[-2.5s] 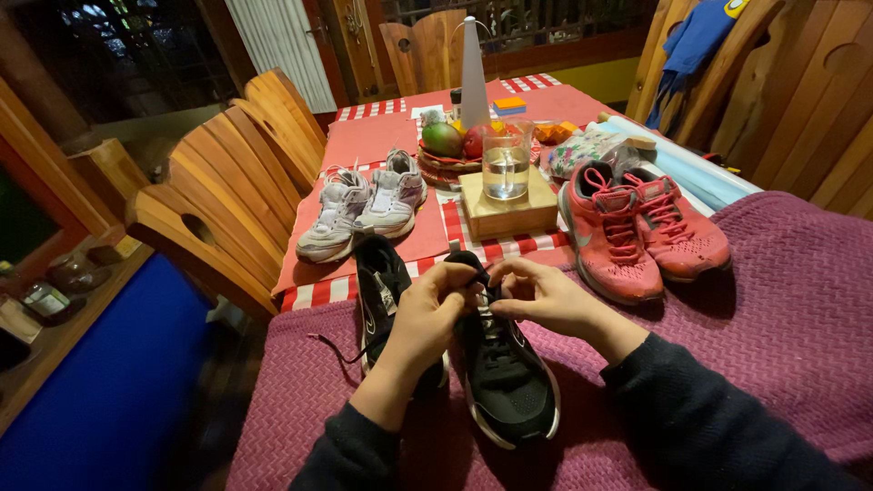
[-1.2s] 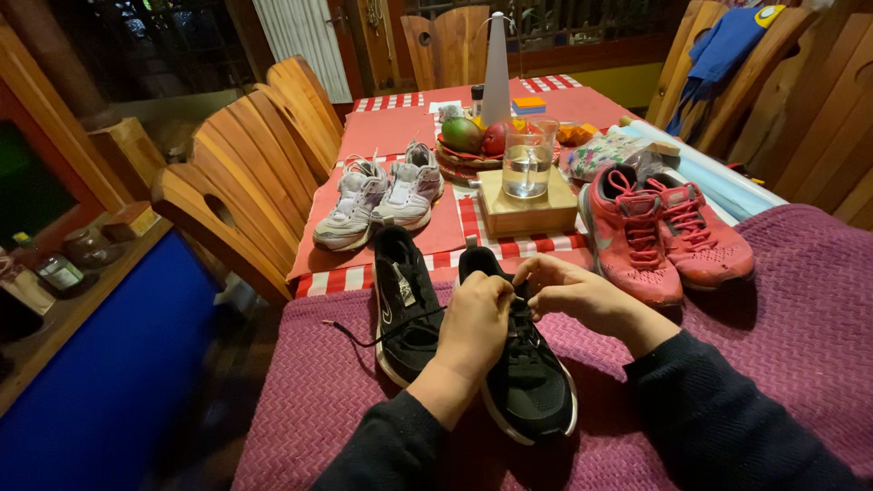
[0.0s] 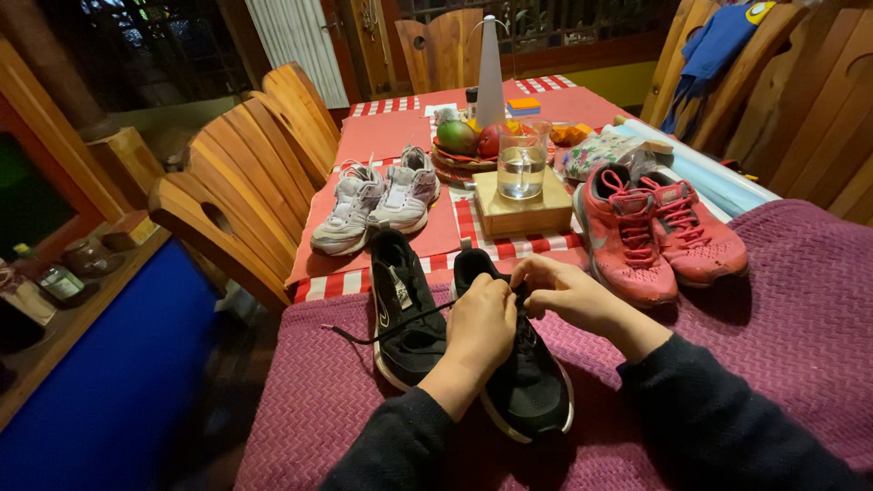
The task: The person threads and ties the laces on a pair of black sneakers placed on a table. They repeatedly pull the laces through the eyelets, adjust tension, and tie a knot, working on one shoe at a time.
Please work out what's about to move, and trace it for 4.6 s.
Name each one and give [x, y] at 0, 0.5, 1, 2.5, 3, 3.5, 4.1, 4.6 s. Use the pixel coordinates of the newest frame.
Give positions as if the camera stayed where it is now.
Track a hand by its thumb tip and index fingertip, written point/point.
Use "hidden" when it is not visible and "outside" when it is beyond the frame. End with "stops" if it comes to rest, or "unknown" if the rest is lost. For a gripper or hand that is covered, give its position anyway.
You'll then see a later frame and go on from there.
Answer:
black shoelace: [520, 327] [514, 316] [511, 317] [508, 309] [505, 292] [581, 255] [551, 271] [507, 306]
left hand: [513, 296]/[507, 301] [508, 296]/[507, 296] [502, 304]/[504, 299] [499, 289]/[496, 287] [474, 275]/[475, 283] [461, 269]/[468, 295] [468, 275]/[467, 295] [483, 295]/[496, 289]
right hand: [525, 302]/[512, 285] [528, 292]/[519, 288] [523, 296]/[515, 292] [512, 283]/[513, 300] [546, 252]/[536, 273] [748, 189]/[736, 196] [686, 196]/[685, 211] [516, 293]/[508, 282]

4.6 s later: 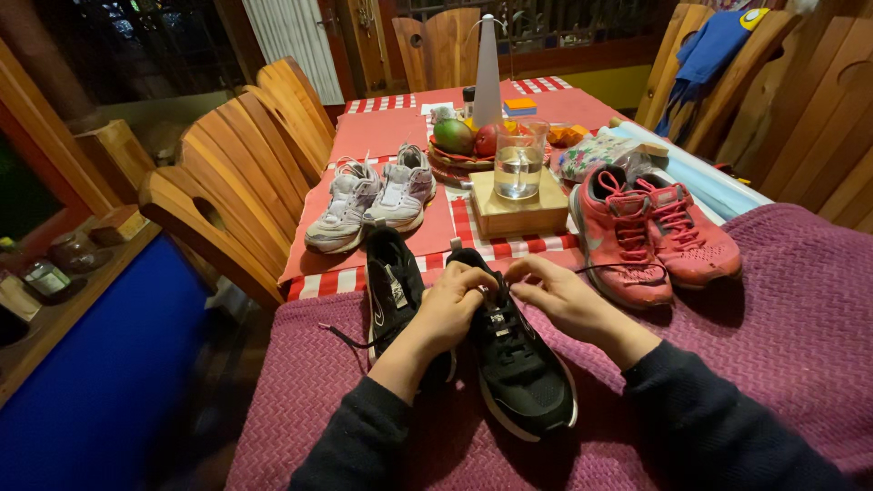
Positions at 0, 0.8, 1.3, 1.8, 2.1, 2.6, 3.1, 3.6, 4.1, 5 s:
black shoelace: [505, 303] [530, 310] [527, 312] [525, 306] [515, 288] [507, 310] [500, 311] [447, 294] [425, 315] [490, 308]
left hand: [481, 292]/[494, 286] [486, 298]/[500, 296] [485, 285]/[487, 280] [480, 281]/[480, 267] [480, 279]/[477, 269] [478, 284]/[485, 274] [479, 300]/[483, 291] [373, 286]/[377, 304] [307, 248]/[309, 259] [477, 303]/[475, 303]
right hand: [515, 290]/[506, 279] [523, 286]/[521, 295] [519, 288]/[513, 292] [523, 278]/[521, 288] [530, 269]/[524, 280] [515, 302]/[499, 302] [517, 308]/[498, 315] [531, 276]/[519, 285] [507, 299]/[496, 292] [502, 303]/[492, 301]

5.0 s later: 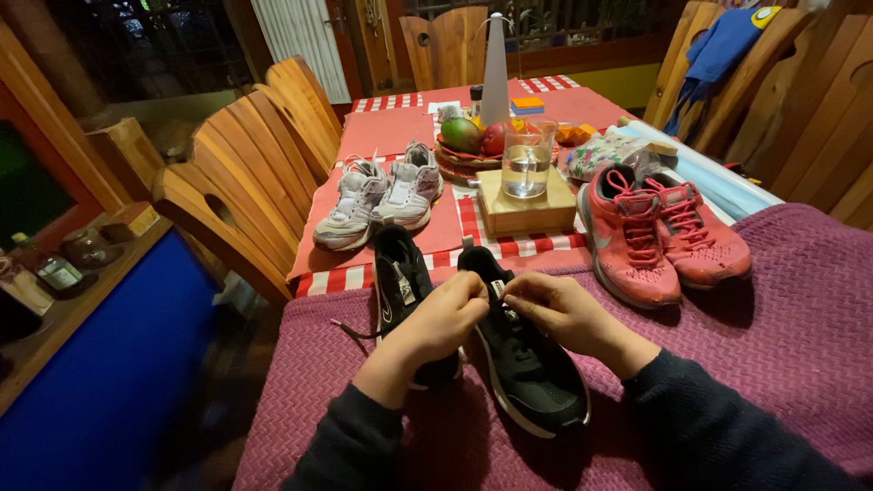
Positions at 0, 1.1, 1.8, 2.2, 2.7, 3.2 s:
black shoelace: [499, 307] [364, 278] [369, 306] [372, 305] [462, 310] [491, 306]
left hand: [486, 303]/[484, 302] [152, 250]/[178, 259] [191, 228]/[205, 229] [203, 220]/[213, 212] [461, 275]/[461, 274] [479, 303]/[472, 302]

